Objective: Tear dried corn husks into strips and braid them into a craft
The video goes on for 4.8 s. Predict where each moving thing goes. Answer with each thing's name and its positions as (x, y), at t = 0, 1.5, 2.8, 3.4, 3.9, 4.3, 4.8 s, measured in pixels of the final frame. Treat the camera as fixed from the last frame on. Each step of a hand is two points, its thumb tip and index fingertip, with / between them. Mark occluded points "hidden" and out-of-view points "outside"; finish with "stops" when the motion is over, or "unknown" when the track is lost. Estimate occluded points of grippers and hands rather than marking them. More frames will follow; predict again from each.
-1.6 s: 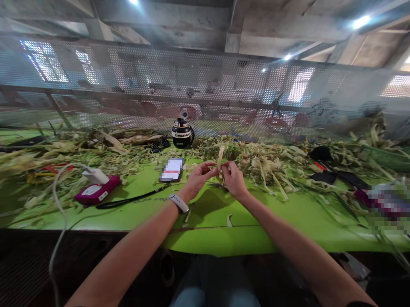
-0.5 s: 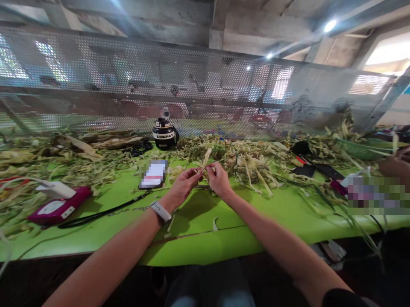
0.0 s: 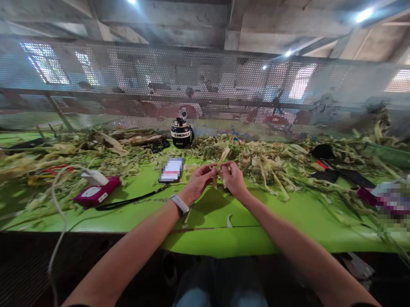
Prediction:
pale corn husk strips braid: (220, 164) (218, 163) (214, 166) (218, 165) (215, 168) (216, 171) (216, 172)
right hand: (223, 166)/(222, 168) (222, 167)/(222, 169) (217, 170)/(215, 170) (223, 163)/(226, 163) (218, 168)/(220, 168) (216, 171)/(221, 170) (219, 173)/(220, 170)

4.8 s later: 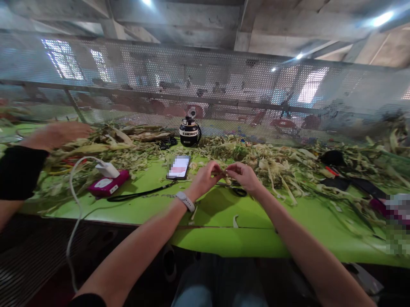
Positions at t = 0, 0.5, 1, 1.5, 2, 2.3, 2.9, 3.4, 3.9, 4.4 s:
pale corn husk strips braid: (223, 171) (224, 174) (231, 184) (232, 182) (228, 179) (230, 175) (226, 170) (221, 162) (216, 168) (228, 173)
left hand: (227, 176)/(220, 173) (223, 179)/(221, 175) (232, 189)/(231, 190) (236, 184)/(234, 191) (232, 174)/(228, 182) (233, 175)/(223, 184) (225, 168)/(217, 176) (224, 166)/(225, 165) (223, 164)/(221, 167) (232, 175)/(228, 177)
right hand: (226, 173)/(227, 171) (227, 176)/(226, 174) (227, 170)/(230, 171) (229, 165)/(231, 167) (227, 166)/(231, 179) (235, 159)/(239, 173) (229, 167)/(236, 178) (218, 176)/(220, 180) (215, 186)/(219, 189) (232, 163)/(229, 171)

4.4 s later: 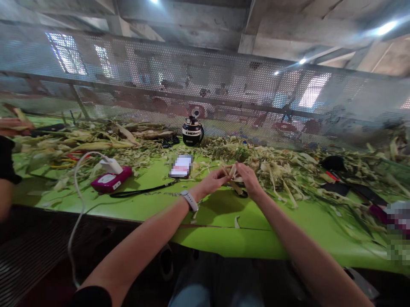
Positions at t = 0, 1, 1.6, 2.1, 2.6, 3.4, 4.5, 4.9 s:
pale corn husk strips braid: (231, 174) (234, 180) (235, 179) (233, 179) (222, 166) (214, 160) (225, 167) (221, 166)
left hand: (234, 176)/(230, 178) (238, 184)/(233, 190) (235, 177)/(225, 188) (235, 178)/(230, 184) (228, 167)/(224, 172) (218, 160)/(218, 158) (226, 175)/(225, 172) (226, 170)/(218, 167)
right hand: (235, 164)/(231, 172) (232, 167)/(227, 170) (232, 165)/(231, 173) (236, 162)/(239, 176) (227, 169)/(233, 180) (219, 177)/(221, 176) (233, 167)/(233, 170) (226, 170)/(231, 165)

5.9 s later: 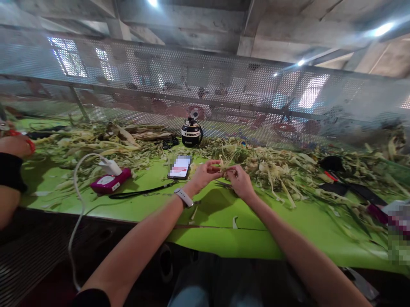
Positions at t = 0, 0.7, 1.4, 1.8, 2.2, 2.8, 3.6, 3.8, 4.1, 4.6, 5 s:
left hand: (224, 176)/(222, 165) (224, 175)/(223, 168) (222, 172)/(223, 170) (221, 172)/(220, 169) (221, 167)/(217, 169) (225, 171)/(223, 168) (223, 169)/(217, 169) (224, 172)/(220, 169) (226, 176)/(227, 172) (228, 176)/(226, 175) (229, 174)/(224, 173)

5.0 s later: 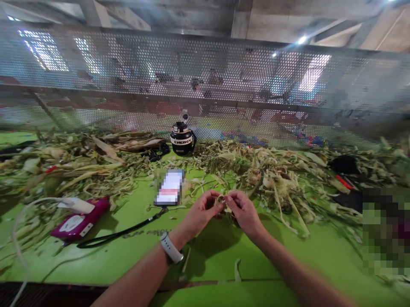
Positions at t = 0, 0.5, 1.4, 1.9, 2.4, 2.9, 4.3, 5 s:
pale corn husk strips braid: (223, 200) (218, 196) (218, 200) (222, 201) (223, 202) (223, 210) stops
left hand: (227, 205)/(222, 199) (222, 199)/(215, 193) (226, 204)/(222, 198) (221, 206)/(224, 202) (221, 209)/(225, 200) (228, 214)/(225, 204) (224, 210)/(221, 206) (228, 209)/(222, 204)
right hand: (226, 198)/(228, 202) (220, 208)/(219, 209) (224, 203)/(226, 197) (225, 204)/(229, 192) (226, 202)/(230, 193) (230, 207)/(224, 204) (225, 209)/(226, 208) (229, 206)/(227, 208)

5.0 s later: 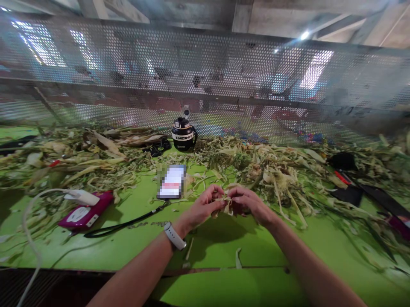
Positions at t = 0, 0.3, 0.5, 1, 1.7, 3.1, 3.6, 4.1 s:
pale corn husk strips braid: (226, 201) (227, 205) (228, 205) (227, 199) (227, 211) (220, 186) stops
left hand: (229, 201)/(224, 196) (230, 203)/(224, 198) (230, 205)/(227, 198) (230, 203)/(229, 204) (233, 213)/(230, 218) (223, 190)/(217, 188) (221, 188)/(218, 185) (224, 188)/(222, 188)
right hand: (230, 198)/(228, 200) (228, 202)/(229, 205) (229, 204)/(233, 212) (230, 197)/(231, 204) (230, 194)/(230, 201) (221, 199)/(223, 209) (215, 205)/(214, 208) (208, 219)/(216, 228)

